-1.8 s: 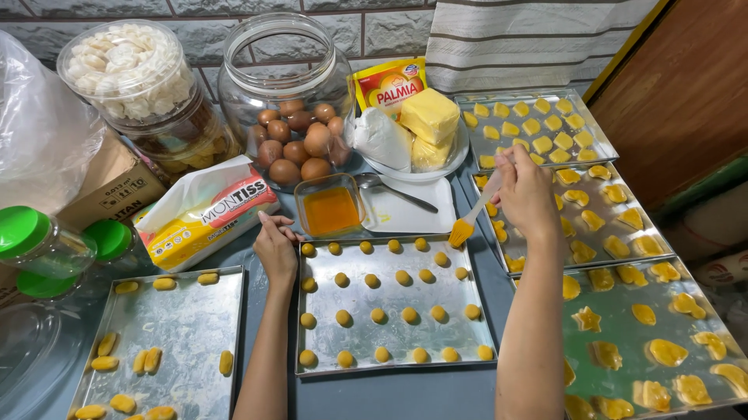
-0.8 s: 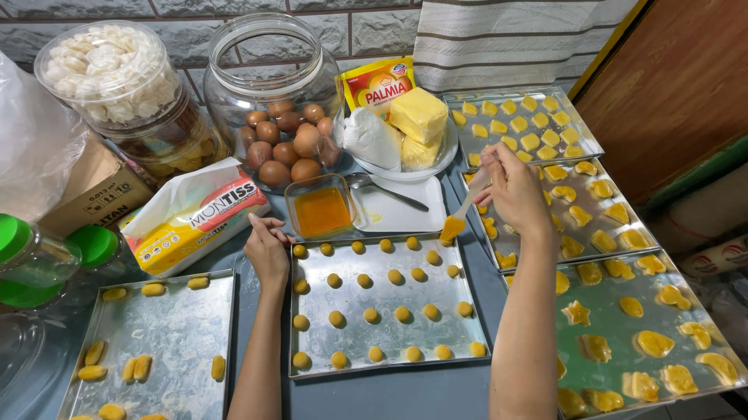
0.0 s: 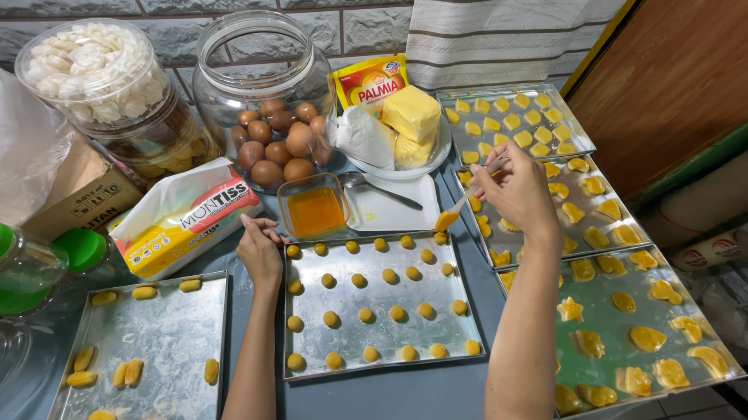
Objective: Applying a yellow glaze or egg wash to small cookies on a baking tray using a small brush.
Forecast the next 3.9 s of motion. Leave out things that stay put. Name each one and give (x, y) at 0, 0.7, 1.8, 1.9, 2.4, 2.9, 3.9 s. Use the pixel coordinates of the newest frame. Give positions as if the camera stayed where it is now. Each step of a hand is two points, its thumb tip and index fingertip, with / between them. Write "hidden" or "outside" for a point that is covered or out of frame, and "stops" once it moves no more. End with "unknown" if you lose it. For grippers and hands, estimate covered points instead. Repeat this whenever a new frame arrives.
right hand: (474, 171)/(485, 170) (461, 178)/(469, 177) (472, 168)/(483, 168) (472, 167)/(482, 167) (473, 166)/(483, 166) (472, 166)/(483, 166) (465, 160)/(478, 162)

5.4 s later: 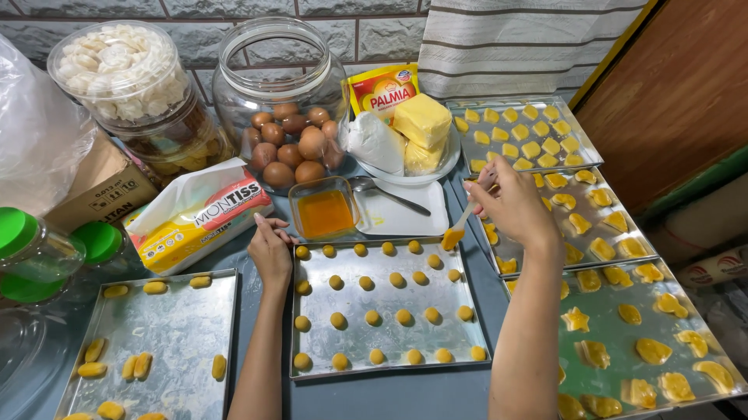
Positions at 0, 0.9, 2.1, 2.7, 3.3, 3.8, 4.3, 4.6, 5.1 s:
pastry brush with yellow bristles: (465, 216) (458, 216) (459, 216) (463, 216) (463, 216) (466, 217) (452, 208) (376, 200) (369, 207)
right hand: (468, 185)/(478, 184) (459, 192)/(469, 190) (459, 193)/(468, 190) (468, 187)/(477, 187) (466, 189)/(474, 188) (466, 189)/(474, 188) (460, 176)/(470, 178) (396, 181)/(406, 180) (374, 193)/(382, 192)

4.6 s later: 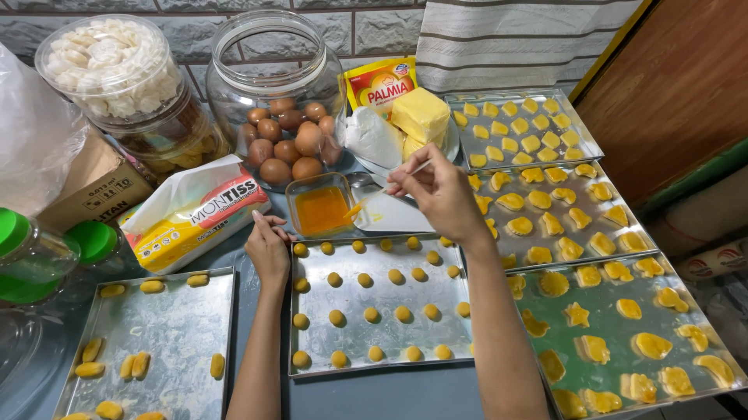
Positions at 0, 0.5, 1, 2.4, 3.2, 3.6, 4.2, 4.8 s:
pastry brush with yellow bristles: (374, 196) (367, 203) (366, 206) (452, 220) (425, 197) (363, 203) (362, 194) (453, 220)
right hand: (394, 177)/(404, 176) (372, 190)/(379, 188) (372, 189)/(378, 189) (451, 182)/(461, 184) (433, 163)/(445, 168) (356, 193)/(364, 192) (364, 181)/(375, 181) (458, 179)/(465, 183)

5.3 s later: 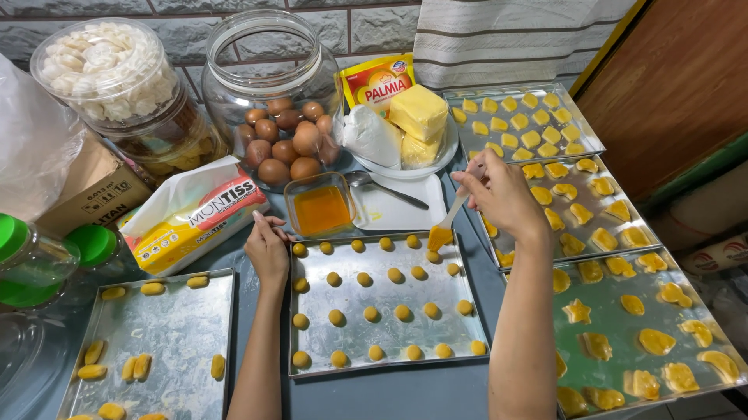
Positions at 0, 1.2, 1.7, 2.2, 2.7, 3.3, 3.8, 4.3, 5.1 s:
pastry brush with yellow bristles: (453, 211) (454, 216) (451, 220) (450, 222) (449, 222) (449, 216) (449, 217) (444, 216) (365, 192)
right hand: (458, 174)/(465, 175) (465, 174)/(470, 177) (464, 176)/(468, 179) (461, 179)/(467, 184) (461, 178)/(467, 183) (462, 170)/(468, 175) (460, 170)/(467, 173) (456, 165)/(461, 169) (402, 159)/(397, 163)

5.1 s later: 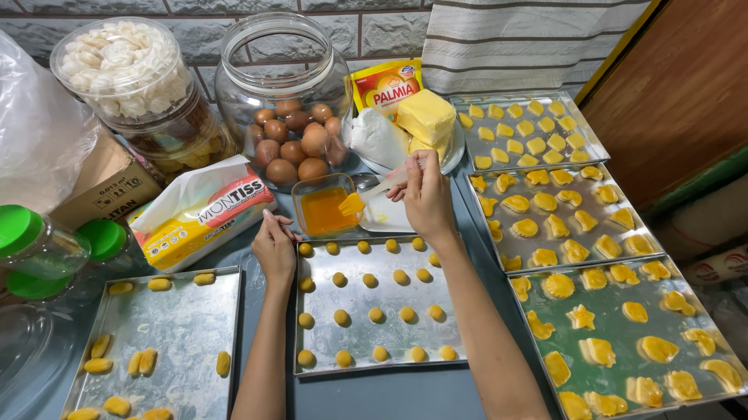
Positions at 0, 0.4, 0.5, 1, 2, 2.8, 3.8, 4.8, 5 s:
pastry brush with yellow bristles: (374, 192) (395, 190) (415, 191) (457, 223) (462, 222) (459, 220) (467, 266) stops
right hand: (411, 161)/(405, 164) (438, 150)/(431, 155) (464, 146)/(456, 151) (473, 171)/(474, 180) (501, 170)/(488, 184) (490, 159)/(478, 175) (495, 282)/(498, 280) stops

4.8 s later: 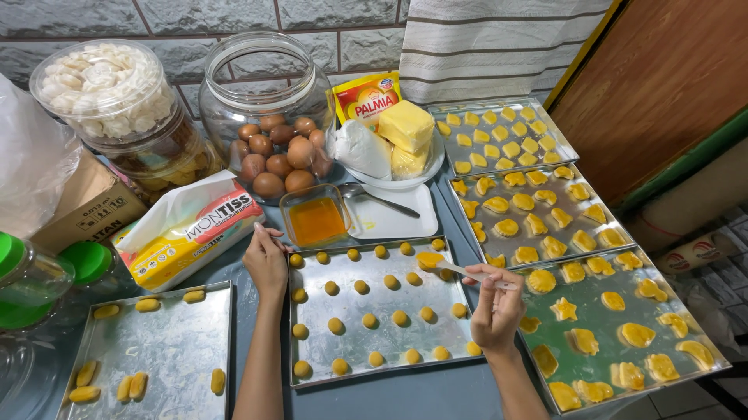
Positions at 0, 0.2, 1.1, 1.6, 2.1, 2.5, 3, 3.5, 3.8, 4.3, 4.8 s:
pastry brush with yellow bristles: (456, 268) (457, 269) (461, 273) (372, 242) (362, 233) (403, 239) (433, 279) (436, 277) (432, 280) (432, 279) (435, 287)
right hand: (488, 280)/(487, 277) (487, 280)/(487, 278) (492, 279)/(490, 276) (406, 249)/(399, 248) (381, 236)/(378, 240) (450, 241)/(436, 241) (488, 278)/(476, 279) (494, 276)/(483, 278) (490, 277)/(479, 280) (484, 284)/(475, 285) (488, 287)/(478, 288)

